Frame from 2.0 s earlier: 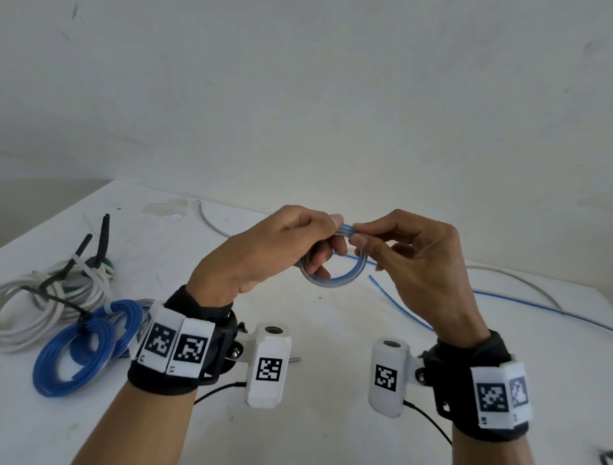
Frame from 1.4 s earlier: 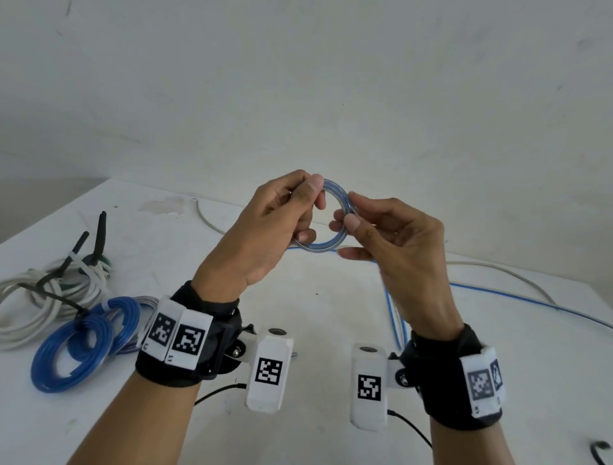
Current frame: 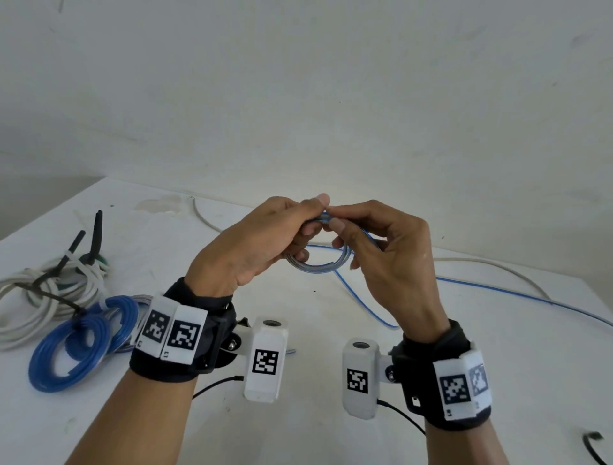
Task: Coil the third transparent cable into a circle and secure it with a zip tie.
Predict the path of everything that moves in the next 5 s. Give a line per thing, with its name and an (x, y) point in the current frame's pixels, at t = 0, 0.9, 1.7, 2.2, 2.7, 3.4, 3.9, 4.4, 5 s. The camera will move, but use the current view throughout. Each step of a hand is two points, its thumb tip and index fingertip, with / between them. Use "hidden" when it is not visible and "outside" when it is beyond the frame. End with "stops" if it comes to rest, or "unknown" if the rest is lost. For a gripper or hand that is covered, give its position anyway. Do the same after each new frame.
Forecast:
transparent cable with blue stripe: (319, 244) (321, 240) (317, 216) (316, 234) (307, 195) (320, 219) (340, 211) (335, 226) (337, 208)
left hand: (327, 194)/(306, 233) (314, 194)/(315, 229) (295, 177)/(312, 203) (313, 181)/(303, 224) (279, 157)/(281, 188) (309, 177)/(305, 209) (322, 203)/(330, 206) (321, 210)/(325, 211) (321, 194)/(330, 204)
right hand: (339, 219)/(329, 211) (336, 226)/(329, 201) (347, 212)/(343, 191) (346, 217)/(336, 197) (332, 208)/(341, 196) (361, 211)/(358, 194) (374, 205)/(376, 186) (398, 203)/(394, 195) (363, 211)/(367, 196)

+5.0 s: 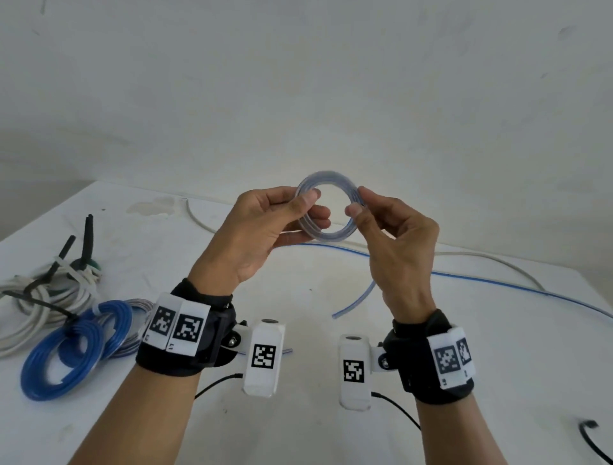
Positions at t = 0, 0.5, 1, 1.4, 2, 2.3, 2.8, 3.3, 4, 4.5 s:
transparent cable with blue stripe: (329, 206) (307, 259) (308, 245) (302, 205) (317, 245) (308, 212) (300, 196) (293, 185) (303, 262) (396, 310)
left hand: (311, 192)/(321, 201) (317, 212)/(311, 248) (309, 200)/(303, 232) (274, 167)/(281, 193) (311, 201)/(314, 236) (287, 170)/(294, 200) (271, 157)/(281, 184) (255, 152)/(274, 179) (308, 210)/(304, 258) (414, 262)/(405, 303)
right hand: (355, 208)/(358, 192) (328, 236)/(318, 224) (330, 224)/(322, 207) (324, 208)/(338, 206) (335, 224)/(332, 214) (349, 203)/(345, 203) (336, 204)/(339, 207) (336, 209)/(336, 190) (329, 239)/(332, 238) (429, 288)/(434, 292)

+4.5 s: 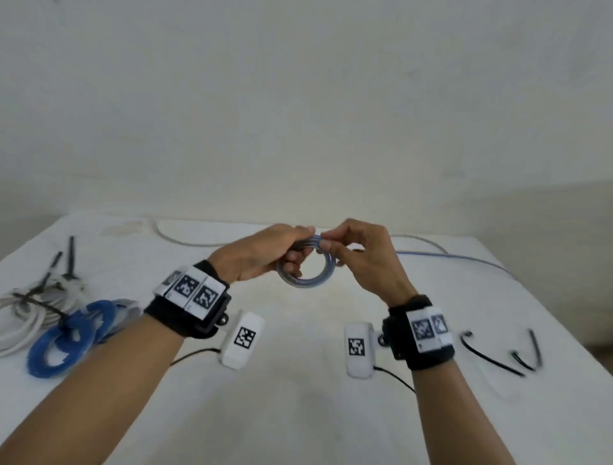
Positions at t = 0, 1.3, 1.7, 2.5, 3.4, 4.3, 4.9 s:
transparent cable with blue stripe: (306, 262) (381, 315) (368, 316) (355, 314) (354, 319) (297, 273) (238, 256)
white zip tie: (496, 385) hidden hidden hidden hidden (320, 263) (226, 238)
left hand: (315, 230)/(310, 255) (380, 281)/(381, 303) (371, 284)/(370, 306) (357, 285)/(357, 304) (357, 289)/(355, 308) (292, 245)/(293, 261) (229, 238)/(233, 247)
right hand: (325, 244)/(327, 245) (470, 363)/(474, 346) (459, 355)/(489, 345) (424, 343)/(439, 330) (423, 336)/(430, 329) (337, 240)/(327, 243) (255, 229)/(240, 234)

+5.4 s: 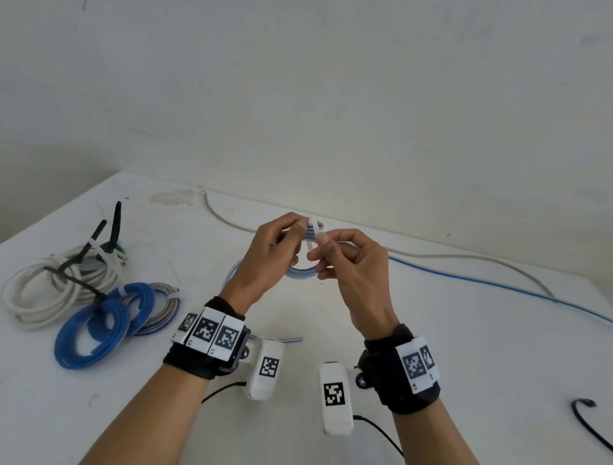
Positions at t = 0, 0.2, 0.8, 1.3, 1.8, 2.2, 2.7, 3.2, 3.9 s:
transparent cable with blue stripe: (302, 253) (306, 250) (306, 251) (318, 244) (348, 287) (350, 292) (349, 297) (334, 290) (229, 289)
white zip tie: (312, 232) (316, 231) (315, 231) (331, 234) (361, 259) (361, 256) (367, 252) (354, 244) (238, 248)
left hand: (302, 219)/(321, 228) (309, 217)/(329, 223) (304, 217)/(325, 223) (323, 227)/(327, 238) (352, 258)/(344, 277) (363, 257)/(349, 283) (358, 261)/(358, 280) (345, 250)/(338, 272) (217, 252)/(249, 264)
right hand: (325, 234)/(323, 240) (328, 234)/(326, 242) (326, 236)/(323, 244) (342, 228)/(340, 225) (373, 224)/(370, 233) (377, 222)/(374, 230) (393, 219)/(390, 228) (365, 226)/(347, 231) (235, 202)/(243, 220)

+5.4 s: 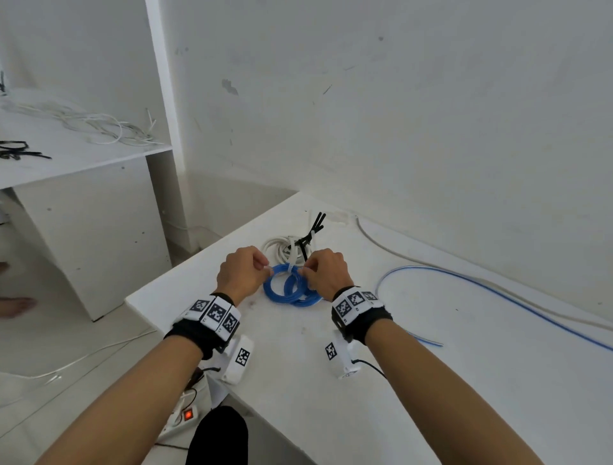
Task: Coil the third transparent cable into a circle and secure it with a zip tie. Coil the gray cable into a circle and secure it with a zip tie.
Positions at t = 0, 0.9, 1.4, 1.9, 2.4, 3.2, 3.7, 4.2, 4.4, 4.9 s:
gray cable: (460, 275) (460, 275) (532, 288) (575, 236) outside (498, 285) (516, 261) (549, 251) (533, 254) (576, 263)
left hand: (273, 271)/(268, 265) (425, 265)/(425, 254) (438, 251)/(438, 249) (514, 172)/(513, 184) (476, 155)/(484, 165) (472, 230)/(472, 232) (520, 251)/(502, 267) (423, 183)/(443, 182) (441, 182)/(461, 187) (510, 246)/(495, 265)
right hand: (301, 269)/(307, 275) (466, 294)/(468, 293) (476, 283)/(484, 277) (550, 273)/(547, 282) outside (486, 272)/(481, 280) (521, 262)/(517, 244) (522, 263)/(518, 267) (509, 263)/(503, 274) (528, 254)/(529, 272)

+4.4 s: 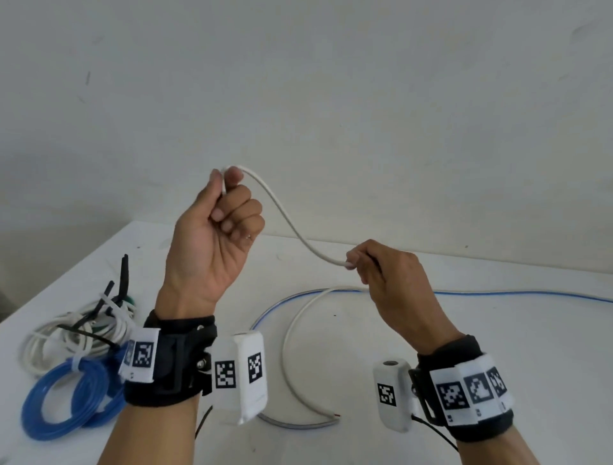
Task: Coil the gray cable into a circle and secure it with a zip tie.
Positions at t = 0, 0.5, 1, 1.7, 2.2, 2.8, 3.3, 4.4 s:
gray cable: (337, 263) (386, 260) (360, 268) (300, 243) (362, 236) (337, 245) (267, 217) (334, 266)
left hand: (226, 175)/(247, 177) (339, 237)/(331, 268) (351, 235)/(345, 279) (215, 177)/(223, 189) (347, 223)/(352, 264) (313, 199)/(309, 233) (226, 182)/(233, 197) (330, 213)/(310, 251)
right hand: (354, 253)/(350, 271) (352, 248)/(364, 269) (370, 225)/(372, 254) (334, 259)/(333, 272) (374, 224)/(369, 245) (363, 228)/(350, 221) (341, 247)/(343, 271) (357, 234)/(353, 233)

